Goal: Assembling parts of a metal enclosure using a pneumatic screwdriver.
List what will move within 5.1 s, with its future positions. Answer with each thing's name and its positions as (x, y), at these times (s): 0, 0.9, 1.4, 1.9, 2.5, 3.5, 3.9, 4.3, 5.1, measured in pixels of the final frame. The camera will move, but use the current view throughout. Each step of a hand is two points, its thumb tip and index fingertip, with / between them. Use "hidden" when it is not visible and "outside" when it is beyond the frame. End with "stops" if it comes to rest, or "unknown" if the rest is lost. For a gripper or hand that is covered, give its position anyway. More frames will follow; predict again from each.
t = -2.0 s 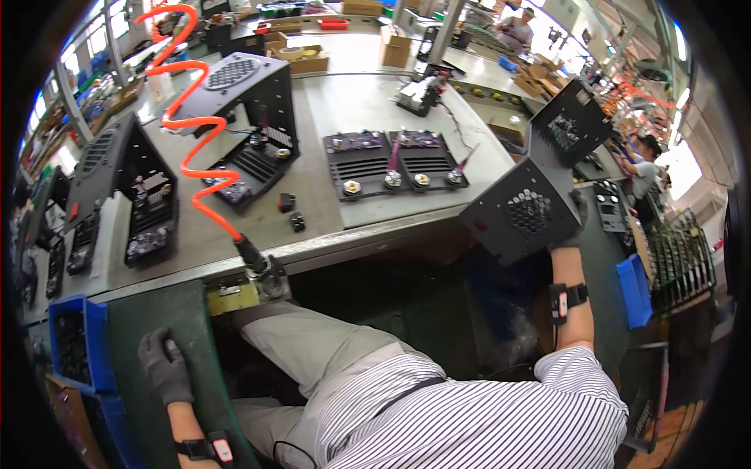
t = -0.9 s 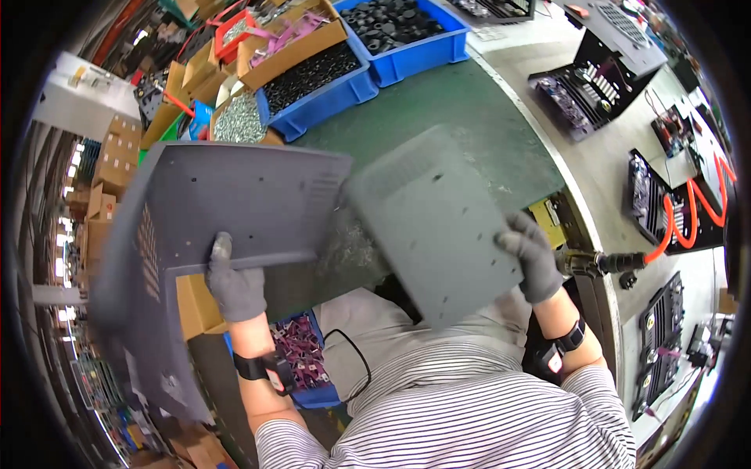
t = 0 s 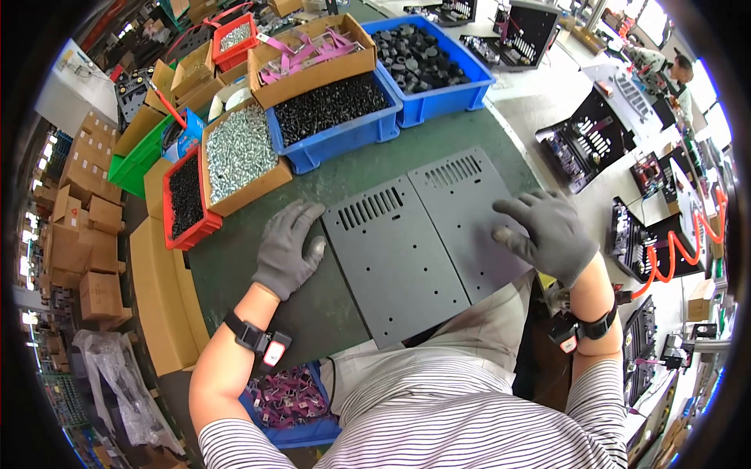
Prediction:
left hand: (323, 240)/(321, 208) (331, 248)/(327, 215) (328, 245)/(324, 211) (335, 239)/(329, 206) (333, 240)/(329, 209) (322, 233)/(322, 205) (413, 266)/(407, 192) (400, 249)/(400, 216) (403, 247)/(407, 220)
right hand: (503, 227)/(507, 193) (394, 75)/(394, 49) (399, 70)/(400, 48) (414, 67)/(401, 52) (415, 62)/(412, 61) (434, 213)/(423, 201) (438, 268)/(418, 213) (479, 260)/(482, 216) (494, 246)/(491, 222)

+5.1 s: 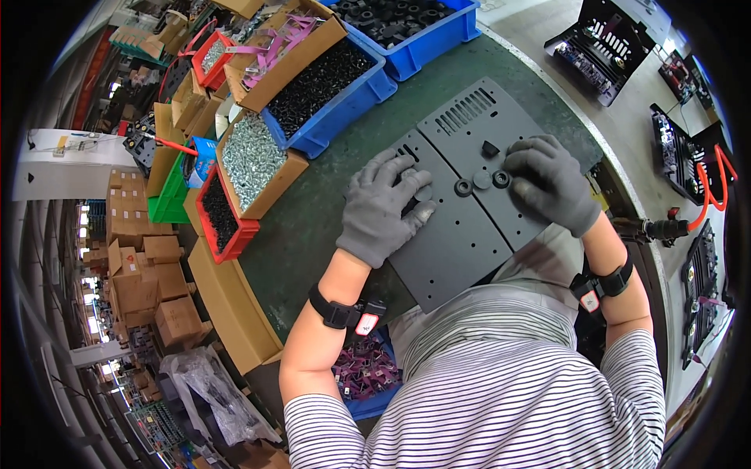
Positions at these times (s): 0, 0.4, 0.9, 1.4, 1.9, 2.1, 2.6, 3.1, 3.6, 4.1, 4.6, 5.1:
pneumatic screwdriver: (643, 230) (643, 230) (643, 230) (643, 230) (643, 230) (643, 230) (643, 230) (634, 233) (678, 274) (438, 336) (336, 308) (379, 305)
handful of silver screws: hidden hidden hidden hidden hidden hidden (249, 174) (238, 178) (266, 234) (365, 263) (389, 282) (400, 273)
left hand: (430, 206)/(425, 177) (395, 194)/(386, 185) (345, 223)/(362, 220) (336, 24)/(344, 24) (268, 170)/(253, 161) (280, 174)/(266, 162) (247, 155)/(251, 149) (230, 162)/(239, 151) (257, 214)/(269, 191) (347, 232)/(368, 215) (377, 254)/(403, 240) (388, 241)/(420, 231)
right hand: (524, 185)/(514, 159) (492, 148)/(488, 138) (503, 138)/(499, 125) (531, 146)/(523, 142) (534, 146)/(528, 142) (557, 152)/(550, 152) (624, 249)/(620, 245) (622, 237)/(629, 210) (667, 248)/(691, 216) (565, 292)/(564, 198) (412, 294)/(399, 218) (490, 266)/(518, 187)

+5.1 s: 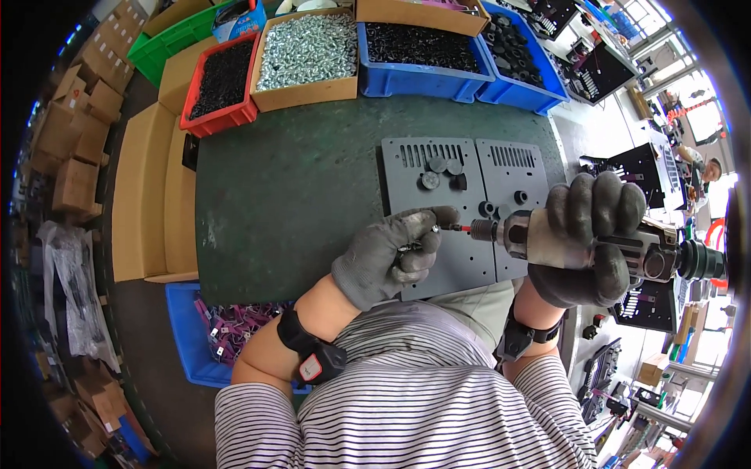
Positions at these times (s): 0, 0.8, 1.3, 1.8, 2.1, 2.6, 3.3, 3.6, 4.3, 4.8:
pneumatic screwdriver: (593, 246) (604, 238) (601, 211) (528, 78) (467, 42) (437, 48) (646, 179) (663, 242) (676, 257) (651, 218)
handful of silver screws: (411, 247) hidden hidden hidden hidden hidden (387, 204) (440, 236) hidden hidden
round black rubber foot: (429, 181) (429, 180) (393, 172) (394, 156) stops
left hand: (423, 211)/(451, 220) (431, 195)/(424, 178) (395, 173)/(388, 165) (396, 161)/(393, 146) (403, 164)/(393, 149) (400, 162)/(386, 147) (408, 164)/(424, 176) (453, 195)/(446, 244) (478, 212)/(449, 263) (454, 166)/(444, 157)
right hand: (604, 259)/(624, 226) (617, 239)/(621, 205) (594, 225)/(597, 159) (496, 88)/(500, 53) (424, 77)/(426, 51) (389, 89)/(393, 63) (561, 190)/(572, 122) (591, 240)/(621, 179) (618, 264)/(626, 207) (610, 220)/(610, 174)

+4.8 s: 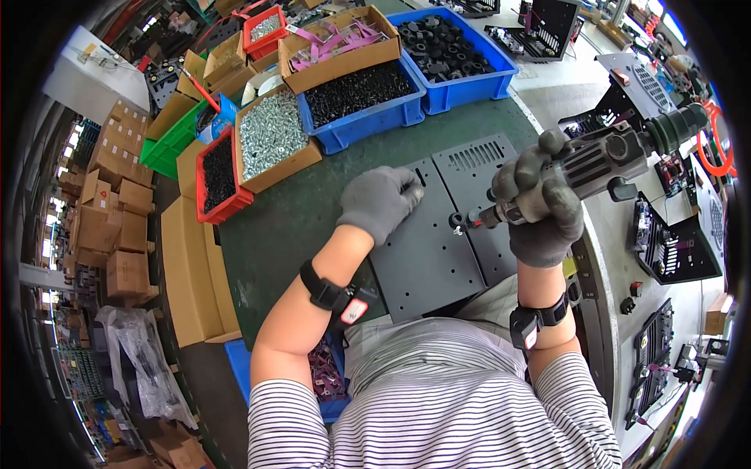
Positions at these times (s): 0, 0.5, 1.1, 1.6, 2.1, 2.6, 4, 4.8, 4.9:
pneumatic screwdriver: (581, 170) (526, 100) (434, 84) (431, 85) (528, 158) (560, 171) (470, 85) (533, 102) (540, 111)
handful of silver screws: hidden hidden hidden (382, 248) (397, 258) hidden hidden (385, 227) (388, 231)
round black rubber foot: (407, 183) (419, 173) stops
round black rubber foot: (401, 194) (401, 194) (401, 194) (401, 194) (401, 194) (401, 194) (448, 166) stops
left hand: (419, 189)/(411, 182) (420, 179)/(411, 169) (427, 177)/(417, 168) (390, 224)/(406, 215) (402, 227)/(417, 220) (419, 231)/(429, 224) (449, 172)/(443, 163) (392, 197)/(405, 188) (397, 201)/(410, 192)
right hand: (559, 189)/(549, 135) (483, 122)/(485, 97) (402, 123)/(410, 109) (407, 119)/(403, 95) (481, 198)/(478, 123) (550, 204)/(525, 139) (440, 108)/(442, 95) (505, 137)/(482, 74) (507, 145)/(488, 79)

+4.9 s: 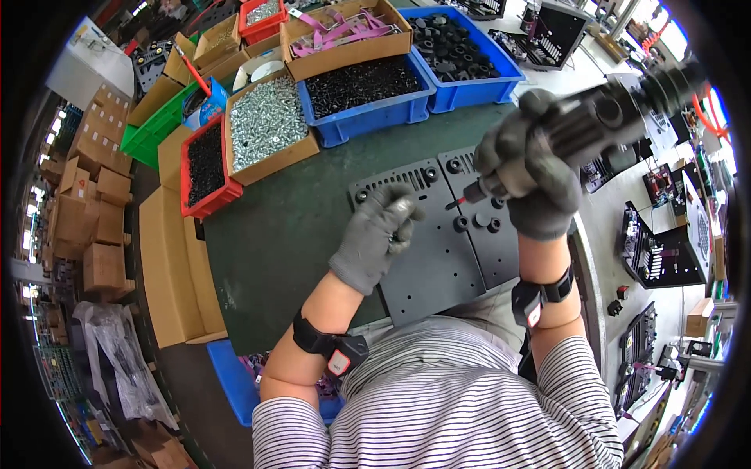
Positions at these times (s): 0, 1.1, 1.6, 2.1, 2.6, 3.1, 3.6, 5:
pneumatic screwdriver: (575, 131) (623, 154) (556, 94) (539, 88) (596, 124) (634, 231) (632, 265) (637, 231)
handful of silver screws: (393, 232) hidden hidden hidden hidden (437, 216) (459, 270) hidden
round black rubber foot: (494, 225) (494, 225) (494, 225) (494, 225) (494, 225) (494, 225) (494, 225) (545, 251)
round black rubber foot: (498, 202) (502, 190) (505, 157) (503, 157) (508, 156) stops
left hand: (405, 201)/(418, 193) (492, 197)/(486, 184) (500, 161)/(494, 149) (501, 164)/(494, 153) (493, 149)/(488, 138) (455, 194)/(472, 190) (471, 240)/(486, 255) (545, 258)/(538, 246)
right hand: (543, 160)/(526, 91) (600, 159)/(596, 130) (528, 104)/(534, 87) (513, 109)/(515, 95) (562, 144)/(567, 113) (592, 254)/(596, 204) (591, 277)/(612, 212) (602, 239)/(613, 204)

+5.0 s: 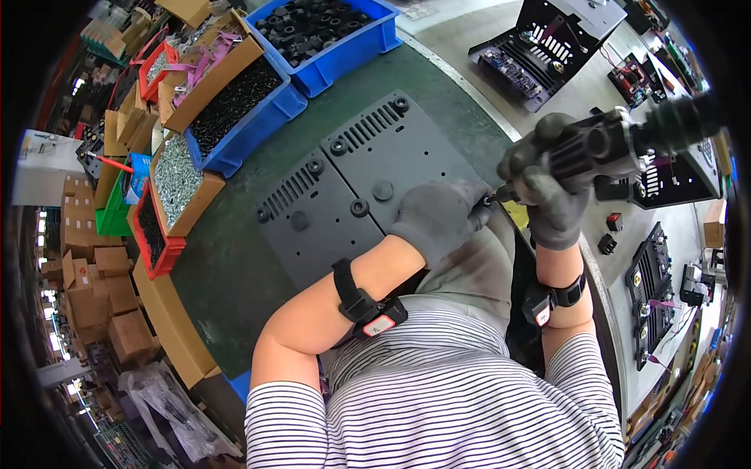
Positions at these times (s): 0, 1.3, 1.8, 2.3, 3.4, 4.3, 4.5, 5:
pneumatic screwdriver: (593, 150) (543, 218) (529, 216) (577, 207) (450, 156) (358, 183) (325, 192) (344, 208)
handful of silver screws: hidden (365, 250) hidden hidden hidden (316, 263) (315, 264) (324, 271)
round black rubber foot: (383, 190) (383, 190) (383, 190) (397, 213) hidden (400, 257) stops
round black rubber foot: (485, 202) hidden hidden (456, 227) hidden hidden hidden hidden
left hand: (488, 211)/(479, 197) (362, 223)/(391, 216) (390, 245)/(418, 247) (406, 224)/(400, 203) (407, 232)/(395, 215) (308, 233)/(332, 213) (308, 240)/(335, 220) (319, 239)/(334, 223)
right hand: (534, 177)/(545, 120) (505, 260)/(500, 106) (515, 259)/(496, 148) (546, 242)/(533, 160) (398, 235)/(390, 163) (321, 242)/(306, 121) (289, 241)/(284, 117) (304, 257)/(299, 135)

